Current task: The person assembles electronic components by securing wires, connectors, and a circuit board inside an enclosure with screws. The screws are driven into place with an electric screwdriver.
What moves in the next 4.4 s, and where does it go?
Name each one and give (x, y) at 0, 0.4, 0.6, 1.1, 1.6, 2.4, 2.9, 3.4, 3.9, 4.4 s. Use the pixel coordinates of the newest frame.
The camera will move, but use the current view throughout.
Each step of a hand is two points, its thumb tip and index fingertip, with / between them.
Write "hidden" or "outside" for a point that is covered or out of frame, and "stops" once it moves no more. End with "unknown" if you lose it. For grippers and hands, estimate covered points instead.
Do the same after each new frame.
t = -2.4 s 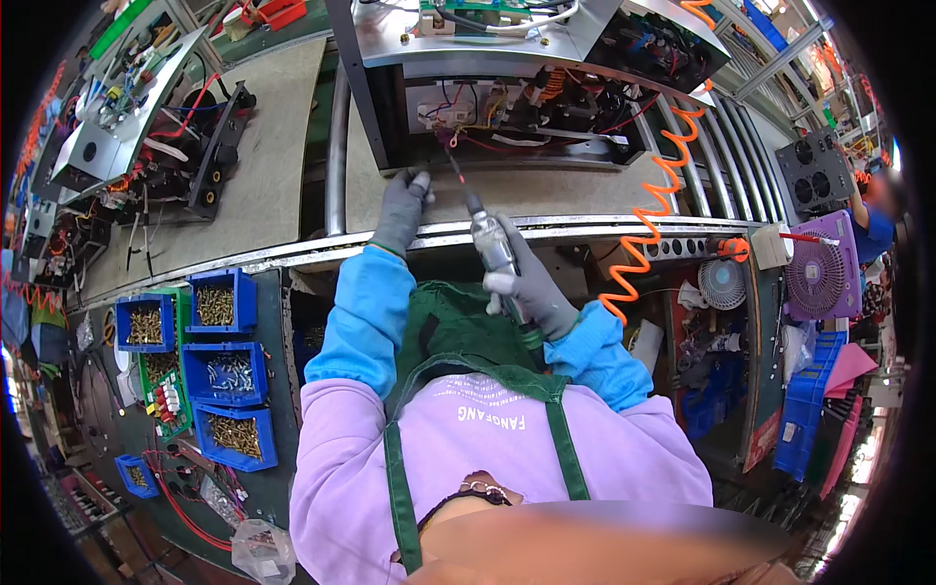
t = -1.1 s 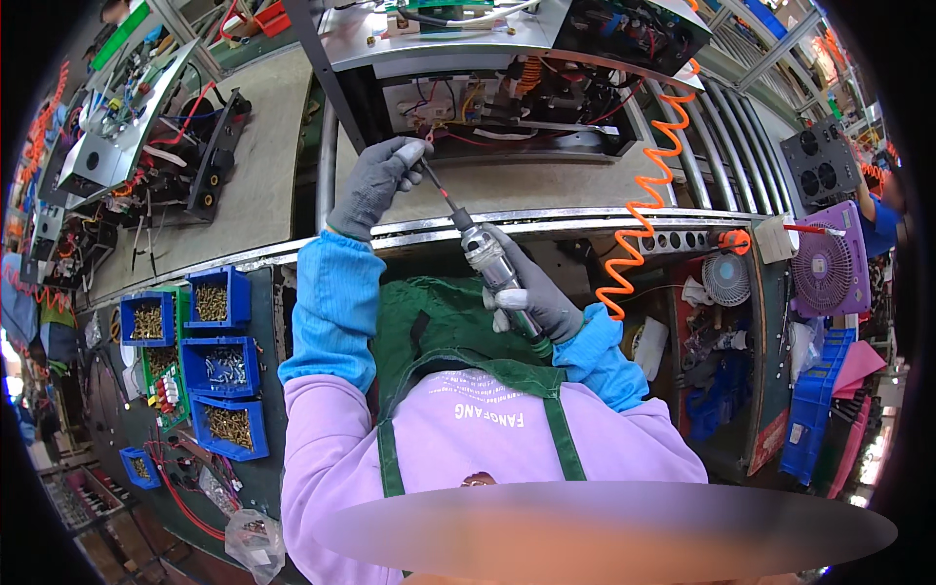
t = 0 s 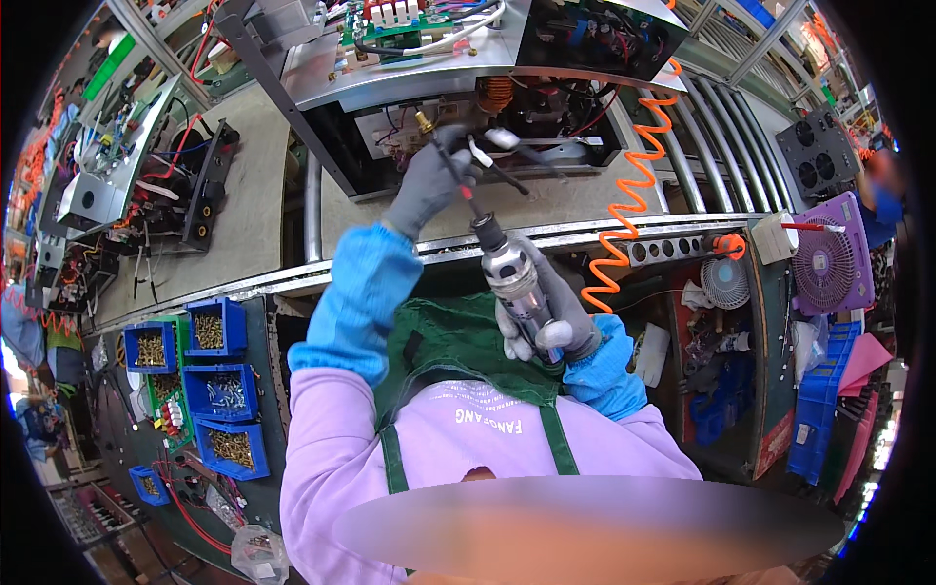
silver pneumatic screwdriver: (515, 282) (486, 295) (484, 290) (476, 285) (488, 283) (497, 279) (498, 276) (511, 289) (484, 286) (461, 280)
black cable with white sleeve: (481, 155) (471, 154) (458, 153) (434, 142) (414, 133) (414, 133) (414, 133) (414, 133) hidden hidden
black cable with white sleeve: (505, 140) (492, 160) (492, 158) (492, 158) (492, 158) (441, 140) (466, 142) stops
blue wire with ring terminal: hidden hidden hidden hidden hidden hidden (388, 133) (387, 141) (371, 143) (387, 142)
brass screw: (423, 121) (367, 154) (370, 150) (368, 144) (380, 133) (398, 124) (413, 129) (437, 161) (408, 181) (404, 178)
left hand: (468, 153)/(472, 142) (475, 163)/(506, 169) (479, 188)/(493, 176) (385, 150)/(378, 143) (441, 201)/(432, 184) (459, 172)/(447, 173) (394, 137)/(392, 135) (393, 163)/(403, 163) (393, 159)/(401, 159) (403, 168)/(408, 160)
right hand: (548, 341)/(510, 237) (512, 357)/(474, 253) (511, 352)/(475, 250) (508, 343)/(471, 242) (516, 341)/(475, 246) (522, 339)/(491, 237) (521, 327)/(501, 236) (527, 334)/(512, 255) (495, 324)/(483, 256) (466, 306)/(464, 252)

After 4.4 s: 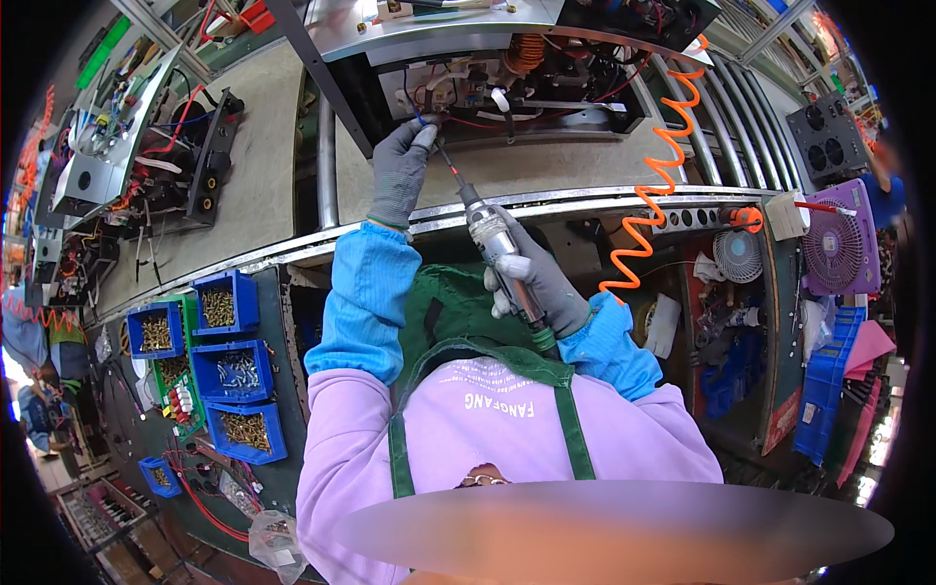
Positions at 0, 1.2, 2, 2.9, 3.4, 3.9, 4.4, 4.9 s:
silver pneumatic screwdriver: (494, 243) (466, 225) (462, 211) (464, 214) (466, 215) (464, 212) (458, 211) (436, 216)
blue wire with ring terminal: (411, 102) (391, 91) (398, 91) hidden hidden hidden hidden hidden
left hand: (429, 129)/(433, 121) (405, 116)/(396, 109) (424, 100)/(403, 85) (407, 90)/(407, 95) (462, 112)/(445, 121) (394, 117)/(402, 113) (431, 109)/(428, 89) (415, 92)/(416, 73)
right hand: (503, 269)/(494, 215) (464, 257)/(469, 194) (467, 221)/(464, 179) (465, 224)/(466, 178) (465, 224)/(467, 179) (466, 228)/(462, 182) (459, 226)/(459, 182) (429, 229)/(445, 184)

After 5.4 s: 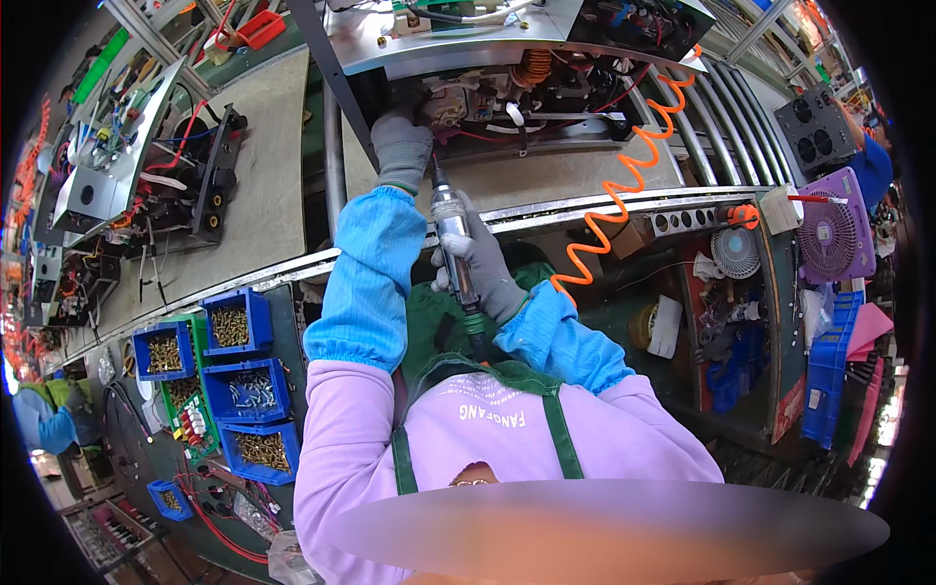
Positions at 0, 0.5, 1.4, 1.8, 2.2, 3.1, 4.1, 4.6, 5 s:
silver pneumatic screwdriver: (452, 228) (458, 226) (456, 223) (456, 223) (459, 224) (513, 259) (524, 267) (571, 256) (588, 262)
yellow wire with ring terminal: hidden hidden hidden hidden hidden hidden (427, 107) (427, 114) (445, 129)
brass screw: hidden hidden hidden hidden hidden hidden (456, 169) (514, 120) (539, 124)
left hand: (428, 110)/(423, 90) (427, 122)/(416, 115) (416, 117)/(401, 116) (418, 116)/(406, 116) (413, 120)/(404, 119) (428, 187)/(420, 182) (449, 155)/(462, 160) (461, 123)/(444, 113) (444, 136)/(449, 133)
right hand: (449, 238)/(459, 195) (456, 233)/(462, 193) (460, 232)/(462, 193) (451, 238)/(464, 190) (452, 238)/(466, 190) (520, 279)/(513, 228) (538, 292)/(516, 237) (590, 291)/(568, 221) (609, 290)/(585, 225)

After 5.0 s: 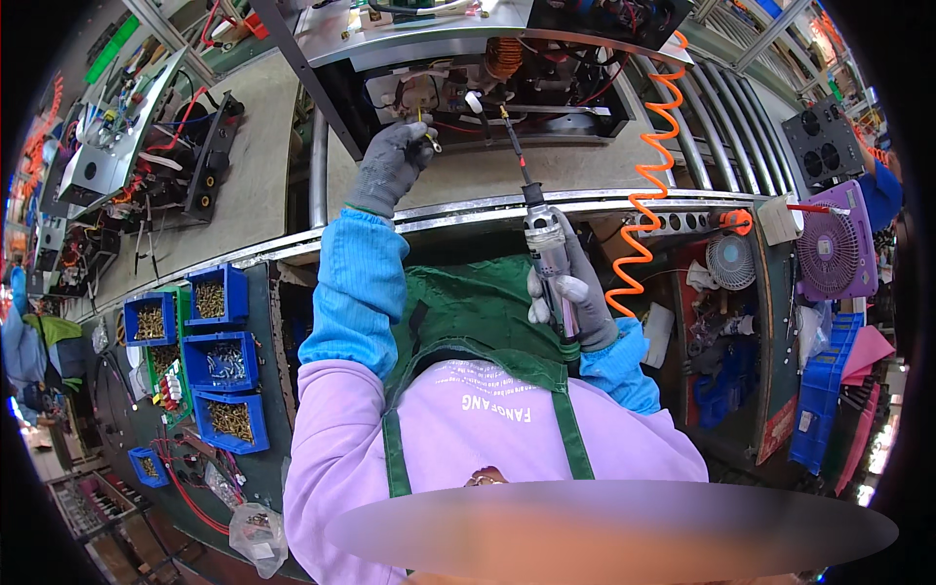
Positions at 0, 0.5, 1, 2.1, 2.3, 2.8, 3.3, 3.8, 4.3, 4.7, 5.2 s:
silver pneumatic screwdriver: (550, 253) (558, 277) (539, 263) (475, 208) (455, 208) (451, 206) (457, 210) (457, 209) (483, 233) (481, 224) (487, 226)
yellow wire with ring terminal: (420, 117) (451, 115) (454, 113) (413, 96) (416, 90) hidden hidden hidden hidden hidden hidden
brass screw: (503, 111) (509, 151) (488, 144) hidden hidden hidden hidden hidden hidden hidden hidden
left hand: (418, 124)/(425, 122) (468, 136)/(467, 126) (475, 131)/(472, 123) (419, 111)/(410, 100) (425, 113)/(416, 95) (426, 103)/(426, 84) (419, 117)/(410, 98) (432, 106)/(425, 82) (394, 160)/(387, 137) (167, 336)/(172, 338) (182, 338)/(182, 339)
right hand: (566, 282)/(552, 216) (568, 306)/(561, 245) (549, 287)/(539, 231) (476, 219)/(475, 176) (458, 214)/(459, 181) (453, 214)/(454, 178) (457, 209)/(463, 176) (451, 215)/(463, 178) (483, 229)/(487, 206) (473, 227)/(484, 198) (482, 233)/(488, 198)

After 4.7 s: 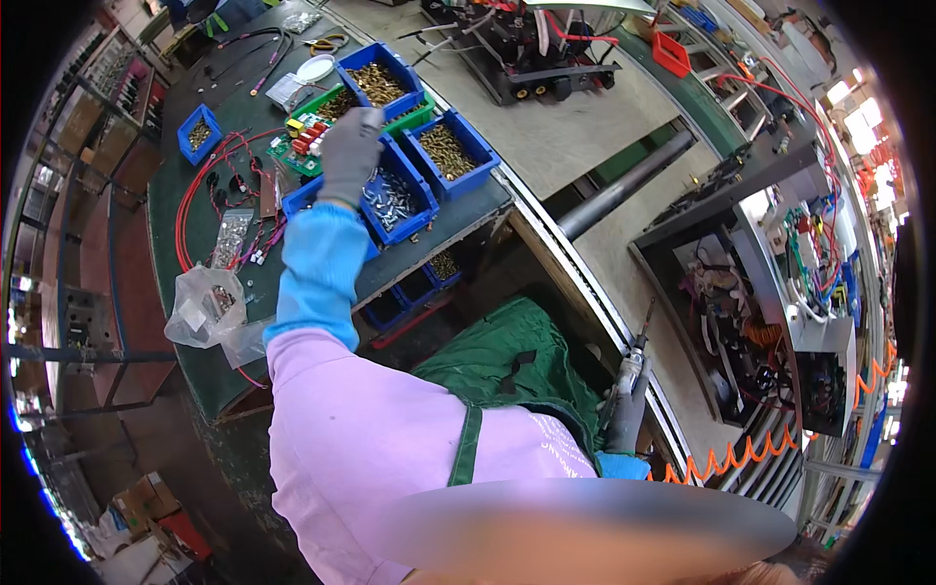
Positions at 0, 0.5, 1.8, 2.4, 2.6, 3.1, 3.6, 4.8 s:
silver pneumatic screwdriver: (629, 373) (627, 377) (653, 472) (681, 495) (684, 493) (688, 491) (696, 499) (739, 489)
brass screw: hidden hidden hidden hidden hidden hidden (777, 422) (814, 424)
left hand: (381, 118)/(377, 122) (360, 123)/(356, 122) (392, 51)/(405, 50) (766, 398)/(758, 408) (768, 408)/(759, 415) (771, 424)/(762, 422) (781, 421)/(776, 425) (795, 424)/(816, 402)
right hand: (629, 372)/(646, 360) (624, 378)/(646, 363) (646, 493)/(667, 462) (658, 516)/(700, 484) (662, 511)/(701, 484) (667, 509)/(706, 482) (685, 526)/(709, 481) (722, 506)/(755, 479)

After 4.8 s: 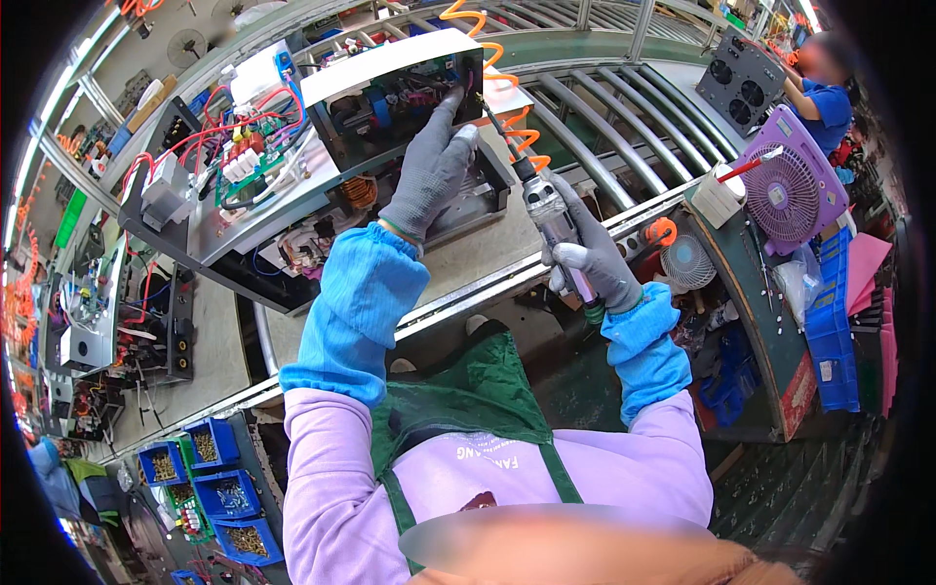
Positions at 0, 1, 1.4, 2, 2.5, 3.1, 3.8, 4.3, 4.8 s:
silver pneumatic screwdriver: (553, 219) (545, 179) (541, 162) (541, 156) (536, 155) (510, 287) (520, 297) (570, 260) (572, 244)
brass screw: hidden hidden hidden hidden hidden (408, 170) (419, 170) (491, 97) (497, 110)
left hand: (471, 135)/(458, 94) (474, 116)/(451, 70) (443, 190)/(456, 178) (411, 199)/(422, 195) (414, 207)/(429, 200) (390, 162)/(418, 172) (415, 158)/(435, 162) (420, 90)/(411, 100) (474, 107)/(459, 107)
right hand: (563, 256)/(554, 187) (550, 207)/(534, 139) (541, 168)/(528, 124) (537, 146)/(520, 115) (538, 159)/(522, 113) (529, 336)/(505, 252) (543, 338)/(519, 247) (587, 315)/(578, 215) (591, 290)/(577, 208)

